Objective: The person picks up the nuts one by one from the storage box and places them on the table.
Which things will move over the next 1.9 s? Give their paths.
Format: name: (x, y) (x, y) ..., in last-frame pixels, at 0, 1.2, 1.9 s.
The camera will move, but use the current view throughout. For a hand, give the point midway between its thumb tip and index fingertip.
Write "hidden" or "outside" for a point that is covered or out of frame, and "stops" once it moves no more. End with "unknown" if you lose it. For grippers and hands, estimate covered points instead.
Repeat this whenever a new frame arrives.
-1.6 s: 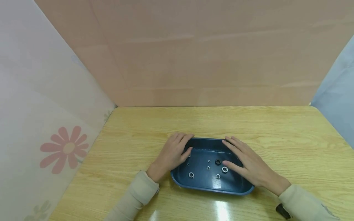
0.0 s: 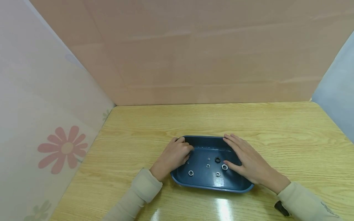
left hand: (194, 154) (196, 156) (192, 146)

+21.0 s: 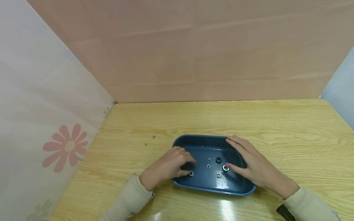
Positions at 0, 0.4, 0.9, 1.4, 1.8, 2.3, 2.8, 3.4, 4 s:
large silver nut: (191, 174) (191, 174) (191, 174) (191, 174) (192, 169) (193, 167) (192, 163) (188, 154) (184, 148)
left hand: (196, 172) (197, 174) (196, 176) (195, 178) (196, 174) (197, 171) (196, 167) (192, 158) (188, 152)

